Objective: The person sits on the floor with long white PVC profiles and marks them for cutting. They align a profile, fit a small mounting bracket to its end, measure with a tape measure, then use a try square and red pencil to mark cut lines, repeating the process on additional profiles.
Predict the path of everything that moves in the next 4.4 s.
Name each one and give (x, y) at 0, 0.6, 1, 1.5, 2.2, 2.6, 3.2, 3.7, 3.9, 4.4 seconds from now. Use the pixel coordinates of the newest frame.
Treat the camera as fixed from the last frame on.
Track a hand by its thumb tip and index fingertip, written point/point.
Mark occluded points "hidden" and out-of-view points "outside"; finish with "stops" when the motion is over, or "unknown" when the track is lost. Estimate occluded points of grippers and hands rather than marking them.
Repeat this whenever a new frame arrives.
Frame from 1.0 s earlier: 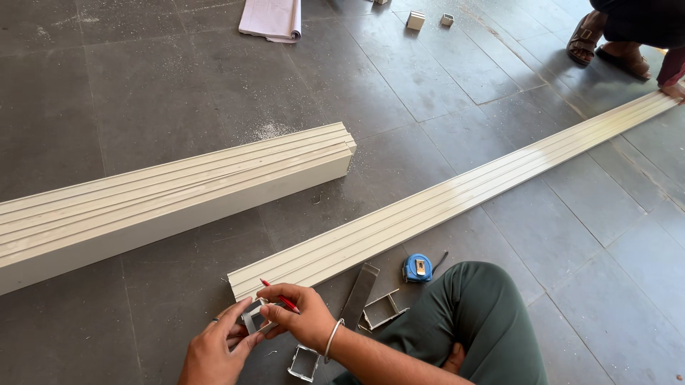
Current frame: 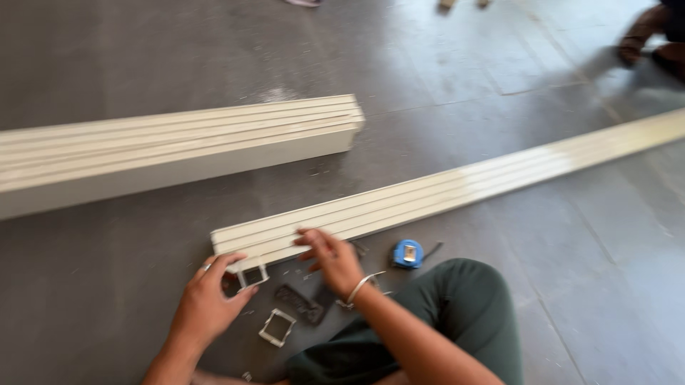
small square white mounting bracket: (252, 275) (232, 244) (233, 240) (238, 259) (247, 262) (247, 262) (240, 268) stops
red pencil: hidden (320, 230) (320, 229) (323, 229) (323, 229) (323, 228) (292, 243) (292, 251) stops
long white PVC profile: (460, 196) (460, 196) (460, 196) (460, 196) (460, 196) (460, 196) (368, 225) (371, 224) (373, 225) (368, 231)
left hand: (257, 289)/(244, 255) (236, 262)/(220, 231) (239, 258)/(224, 225) (246, 280)/(232, 243) (248, 282)/(235, 248) (246, 282)/(234, 250) (239, 288)/(229, 254) (240, 289)/(229, 255) stops
right hand: (308, 233)/(298, 232) (304, 232)/(303, 225) (306, 233)/(305, 225) (308, 233)/(308, 225) (308, 232)/(308, 225) (309, 232)/(309, 225) (285, 264)/(280, 248) (290, 266)/(283, 259) (293, 269)/(283, 260) (293, 269)/(286, 264)

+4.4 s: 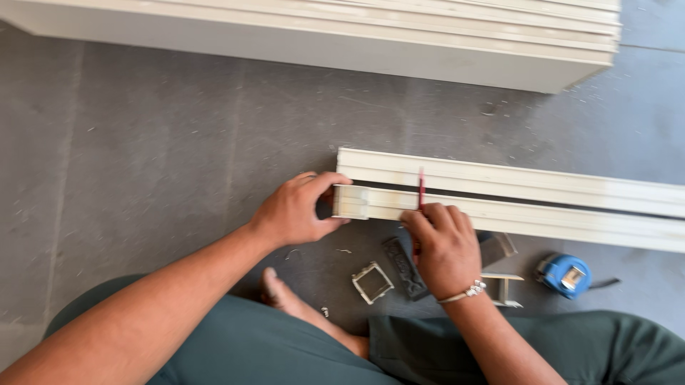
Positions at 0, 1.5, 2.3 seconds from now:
small square white mounting bracket: (351, 202) (366, 193) (364, 194)
left hand: (345, 222)/(347, 182) (358, 214)/(358, 174) (357, 216)/(357, 174)

